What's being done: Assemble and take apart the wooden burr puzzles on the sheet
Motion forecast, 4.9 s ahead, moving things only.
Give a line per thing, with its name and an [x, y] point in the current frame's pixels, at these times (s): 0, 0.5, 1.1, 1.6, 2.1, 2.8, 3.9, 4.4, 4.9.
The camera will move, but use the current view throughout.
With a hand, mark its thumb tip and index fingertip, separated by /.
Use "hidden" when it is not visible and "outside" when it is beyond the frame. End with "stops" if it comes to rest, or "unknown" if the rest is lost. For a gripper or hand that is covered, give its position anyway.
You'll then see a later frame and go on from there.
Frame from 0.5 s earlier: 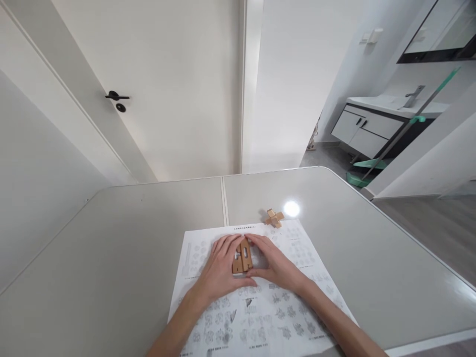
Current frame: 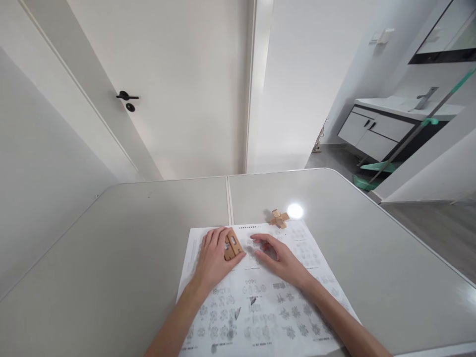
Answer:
flat wooden piece with cross slot: [228, 249] [199, 236] stops
flat wooden piece with straight slot: [235, 244] [204, 232] stops
chunky light wooden burr puzzle: [279, 218] [279, 218] [279, 218] [251, 244] stops
left hand: [242, 252]/[234, 230] [213, 233]/[202, 227] [238, 250]/[244, 249] [252, 257]/[248, 232] [254, 256]/[248, 235] [255, 256]/[244, 232] [260, 263]/[248, 235] [257, 262]/[247, 236] [253, 255]/[244, 232]
right hand: [258, 251]/[252, 239] [261, 244]/[257, 240] [275, 226]/[274, 215] [269, 247]/[263, 257] [259, 250]/[253, 245] [258, 255]/[253, 244] [256, 250]/[255, 249] [261, 247]/[251, 240] [262, 243]/[250, 240]

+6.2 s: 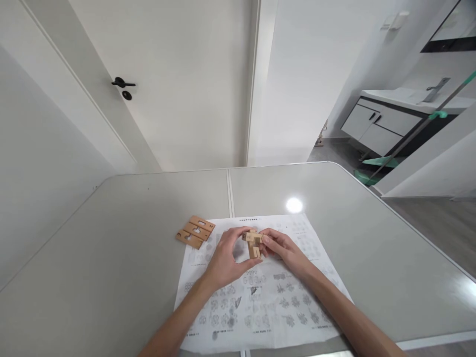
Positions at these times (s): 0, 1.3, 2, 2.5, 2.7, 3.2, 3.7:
chunky light wooden burr puzzle: [254, 244] [255, 245] [257, 250] [217, 263] [180, 273] [180, 261] [178, 261]
left hand: [259, 260]/[252, 231] [255, 260]/[253, 234] [268, 264]/[266, 232] [229, 274]/[219, 250] [192, 276]/[177, 260] [191, 265]/[173, 249] [189, 288]/[168, 264]
right hand: [263, 237]/[259, 245] [265, 230]/[266, 237] [263, 234]/[261, 233] [266, 236]/[262, 234] [267, 238]/[263, 238] [281, 261]/[275, 259] [312, 299]/[306, 299]

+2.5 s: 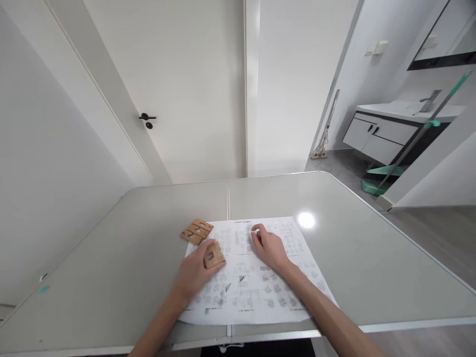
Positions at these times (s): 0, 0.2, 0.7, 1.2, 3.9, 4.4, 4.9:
flat wooden piece with side notch: [192, 237] [192, 237] [192, 237] [192, 237] [192, 240] [195, 234] [203, 238]
flat wooden piece with cross slot: [198, 231] [198, 231] [198, 231] [198, 231] [199, 232] [201, 228] [208, 230]
flat wooden piece with straight slot: [203, 225] [203, 225] [203, 225] [203, 225] [205, 227] [206, 223] [213, 225]
chunky light wooden burr puzzle: [213, 256] [183, 264] [184, 254] stops
left hand: [222, 263]/[215, 244] [192, 263]/[182, 251] [192, 255]/[179, 242] [189, 270]/[174, 251] [187, 234]/[203, 226] [189, 229]/[202, 226] [199, 233]/[210, 229]
right hand: [254, 233]/[252, 233] [255, 235]/[253, 236] [262, 250]/[259, 250] [285, 280]/[285, 285] unknown

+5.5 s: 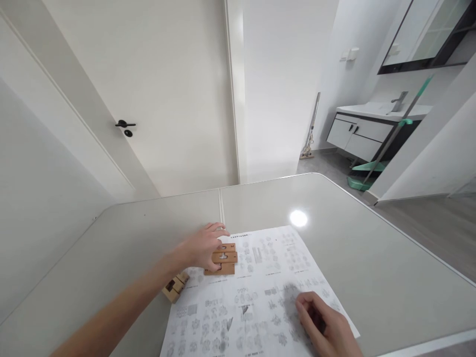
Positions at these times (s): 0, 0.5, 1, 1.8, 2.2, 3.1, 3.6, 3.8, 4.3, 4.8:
flat wooden piece with side notch: [221, 269] [245, 276] [259, 279] [259, 279] [257, 285] [250, 268] stops
flat wooden piece with cross slot: [224, 257] [248, 264] [262, 266] [255, 269] [256, 268] [237, 237] stops
flat wooden piece with straight slot: [225, 248] [248, 254] [258, 255] [249, 252] [243, 241] [230, 229] [234, 229] stops
left hand: [218, 267]/[216, 261] [242, 274]/[238, 267] [259, 261]/[257, 253] [247, 251]/[248, 256] [236, 242]/[244, 244] [226, 237]/[231, 231] [230, 237]/[233, 231] [232, 240]/[234, 229] [228, 239]/[232, 228] [232, 241]/[236, 228]
right hand: [298, 305]/[299, 315] [297, 305]/[300, 316] [297, 305]/[299, 315] [270, 294]/[264, 290] [264, 291]/[262, 290] [242, 242]/[242, 248] [247, 238]/[245, 247] [247, 238]/[245, 245] [241, 239]/[245, 253] [242, 238]/[247, 253]

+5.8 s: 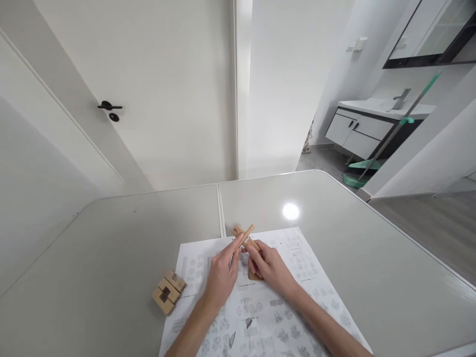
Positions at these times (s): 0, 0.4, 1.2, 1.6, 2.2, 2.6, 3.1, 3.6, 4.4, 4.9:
flat wooden piece with cross slot: [246, 240] [247, 240] [246, 241] [245, 242] [243, 241] [243, 240] [243, 241] [246, 239] [238, 248] [238, 249]
flat wooden piece with straight slot: [244, 237] [247, 239] [250, 242] [250, 243] [249, 242] [249, 242] [249, 243] [248, 242] [243, 250] [243, 250]
left hand: [239, 250]/[245, 235] [242, 253]/[247, 237] [242, 254]/[250, 240] [242, 257]/[251, 239] [239, 256]/[247, 241] [239, 256]/[248, 241] [238, 255]/[247, 242] [240, 253]/[233, 231] [232, 240]/[241, 247] [233, 241]/[241, 246]
right hand: [248, 245]/[253, 260] [249, 245]/[254, 261] [247, 250]/[255, 264] [248, 250]/[256, 264] [245, 250]/[252, 263] [245, 251]/[254, 264] [245, 251]/[252, 262] [248, 246]/[247, 254] [247, 251]/[247, 270] [246, 250]/[249, 270]

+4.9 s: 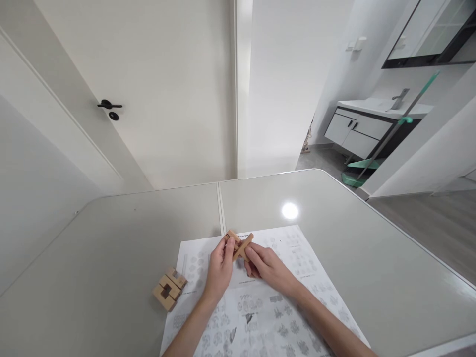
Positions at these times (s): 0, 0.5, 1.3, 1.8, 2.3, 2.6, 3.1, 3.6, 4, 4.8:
flat wooden piece with side notch: [254, 273] [255, 271] [254, 265] [250, 251] [247, 243] [245, 246] [242, 252] [239, 258] stops
flat wooden piece with cross slot: [239, 246] [230, 245] [232, 246] [231, 247] [232, 249] [234, 253] [236, 250] [240, 251] [240, 252] [244, 260]
flat wooden piece with straight slot: [243, 247] [235, 242] [237, 243] [235, 245] hidden hidden hidden hidden hidden [238, 254]
left hand: [234, 238]/[242, 243] [223, 233]/[233, 241] [226, 234]/[236, 242] [225, 234]/[234, 242] [228, 236]/[234, 246] [230, 237]/[234, 248] [231, 237]/[240, 245] [232, 237]/[238, 227] [232, 237]/[239, 231] [234, 241]/[242, 235]
right hand: [246, 246]/[249, 266] [247, 257]/[253, 261] [241, 268]/[260, 267] [261, 232]/[263, 248] [258, 233]/[259, 249] [257, 234]/[256, 247] [251, 243]/[252, 254] [246, 249]/[248, 257] [245, 251]/[245, 255] [248, 253]/[241, 248]

